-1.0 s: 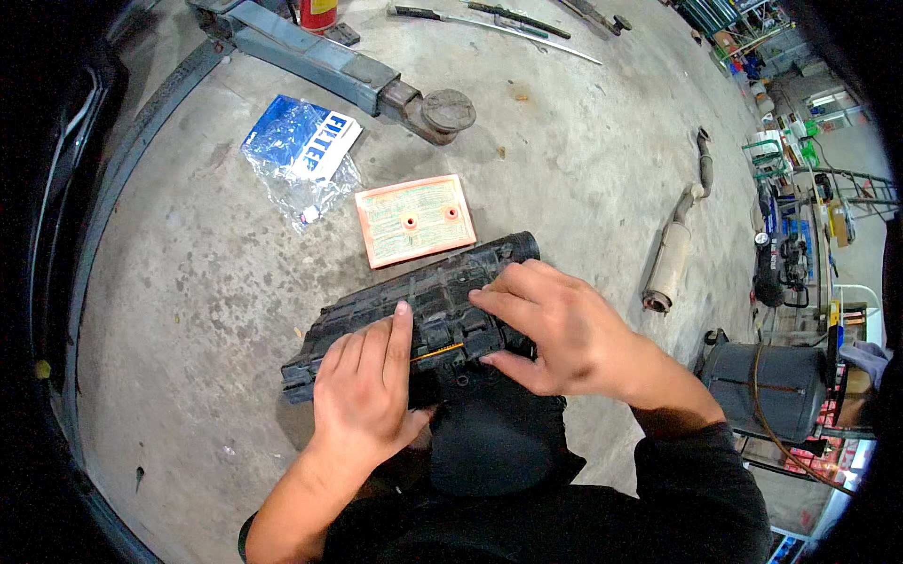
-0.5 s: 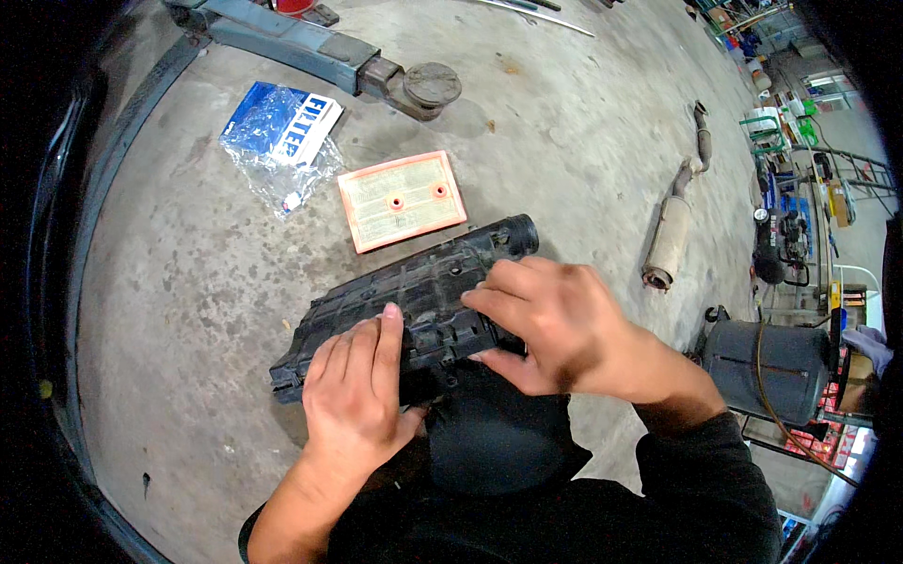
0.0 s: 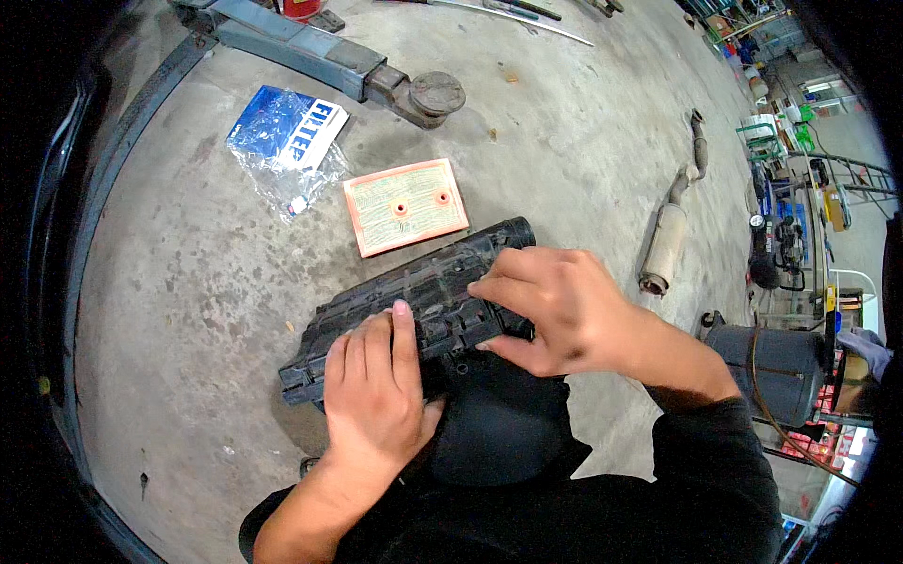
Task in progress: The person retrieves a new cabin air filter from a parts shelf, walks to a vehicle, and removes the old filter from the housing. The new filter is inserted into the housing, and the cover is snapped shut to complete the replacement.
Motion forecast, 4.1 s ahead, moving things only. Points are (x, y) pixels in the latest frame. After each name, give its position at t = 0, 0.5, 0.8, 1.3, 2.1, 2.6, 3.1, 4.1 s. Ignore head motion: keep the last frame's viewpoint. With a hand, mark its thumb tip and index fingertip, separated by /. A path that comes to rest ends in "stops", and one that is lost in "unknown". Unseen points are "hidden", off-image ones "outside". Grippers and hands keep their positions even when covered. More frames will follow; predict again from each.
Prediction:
black plastic air filter housing: (420, 303) (337, 403) (361, 403) (372, 406) (357, 409) stops
left hand: (420, 392)/(400, 304) (377, 435)/(302, 360) (398, 428)/(328, 372) (379, 403)/(340, 364) (365, 395)/(330, 362) (365, 395)/(334, 364) stops
right hand: (496, 344)/(489, 294) (394, 405)/(370, 338) (431, 407)/(381, 350) (395, 395)/(382, 368) (341, 363)/(348, 353) (352, 363)/(344, 351) (358, 370)/(352, 359) (363, 375)/(354, 362)

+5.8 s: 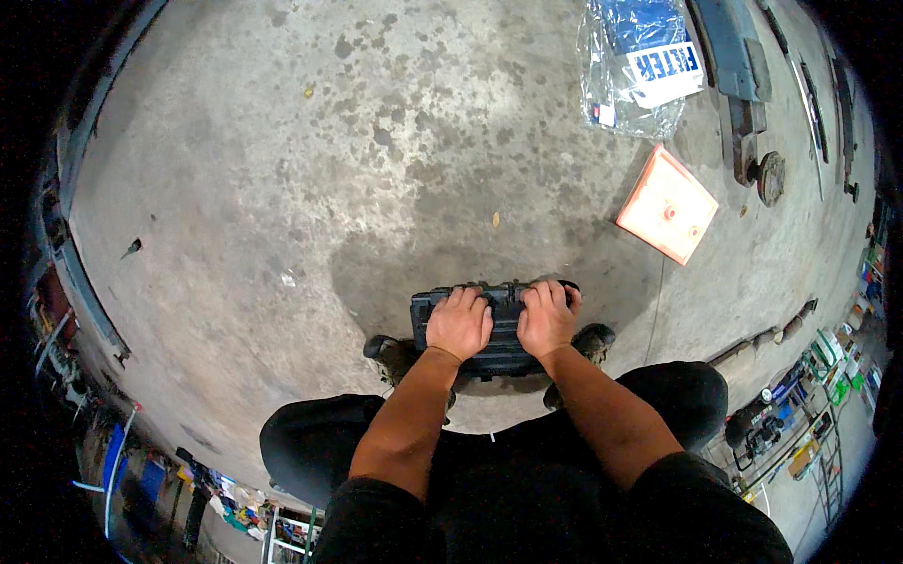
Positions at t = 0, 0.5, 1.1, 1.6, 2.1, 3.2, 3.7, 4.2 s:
black plastic air filter housing: (498, 331) (500, 330) (495, 333) (473, 317) (573, 351) hidden hidden hidden
left hand: (489, 311)/(482, 303) (490, 312)/(483, 303) (478, 307)/(476, 294) (379, 283)/(382, 285) (258, 389)/(316, 312) unknown
right hand: (525, 311)/(525, 296) (527, 312)/(527, 296) (513, 306)/(519, 286) (565, 282)/(552, 291) (742, 330)/(700, 340) unknown

